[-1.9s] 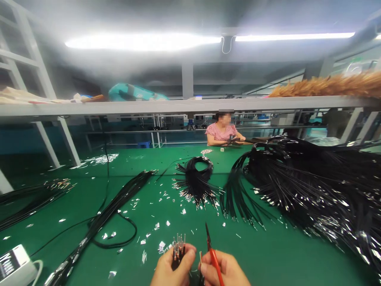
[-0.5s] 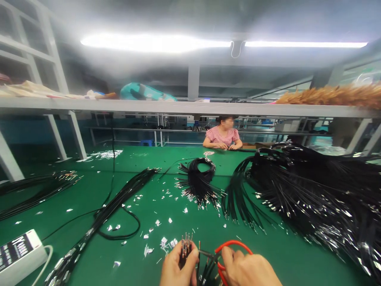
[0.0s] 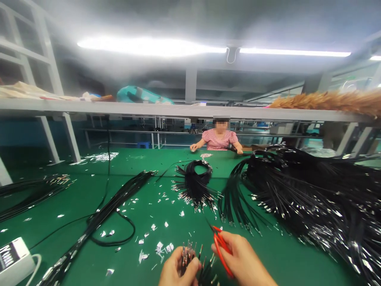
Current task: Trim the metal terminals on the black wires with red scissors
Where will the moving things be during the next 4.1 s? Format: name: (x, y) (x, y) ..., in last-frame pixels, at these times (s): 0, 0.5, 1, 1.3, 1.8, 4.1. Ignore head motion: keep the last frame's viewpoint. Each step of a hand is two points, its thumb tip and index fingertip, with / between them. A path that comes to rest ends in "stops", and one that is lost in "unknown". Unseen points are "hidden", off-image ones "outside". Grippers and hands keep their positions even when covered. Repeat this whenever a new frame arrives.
red-handled scissors: (218, 243) (215, 244) (219, 250) (218, 247) (218, 252) (206, 264)
bundle of black wires with metal terminals: (190, 264) (188, 263) (188, 265) (187, 266) (186, 267) (179, 261)
right hand: (214, 244)/(219, 256) (201, 242)/(201, 249) (205, 251)/(204, 255) (204, 245)/(203, 255) (203, 251)/(200, 255) (200, 277)/outside

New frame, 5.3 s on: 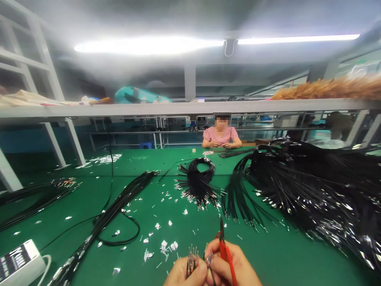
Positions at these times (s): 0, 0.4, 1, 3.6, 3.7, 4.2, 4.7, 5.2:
red-handled scissors: (224, 249) (219, 251) (218, 250) hidden (227, 257) (226, 262) (224, 267) (230, 251)
bundle of black wires with metal terminals: (193, 267) (191, 265) (188, 259) (187, 261) (187, 262) (190, 265) stops

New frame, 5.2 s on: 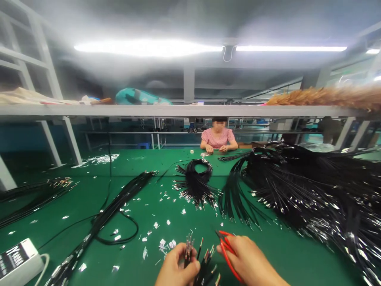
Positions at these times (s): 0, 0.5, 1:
red-handled scissors: (226, 247) (218, 241) (226, 239)
bundle of black wires with metal terminals: (191, 262) (191, 258) (187, 252)
left hand: (201, 258)/(195, 257) (203, 255)/(203, 268) (199, 250)/(194, 254)
right hand: (222, 247)/(227, 260) (202, 240)/(203, 248) (210, 234)/(204, 239)

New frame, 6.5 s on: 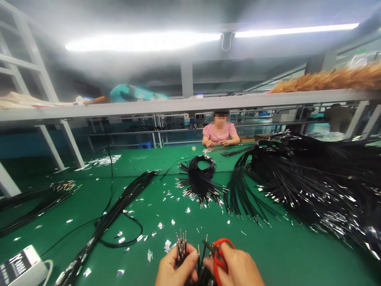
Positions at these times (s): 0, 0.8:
right hand: (210, 261)/(215, 263) (240, 259)/(237, 269)

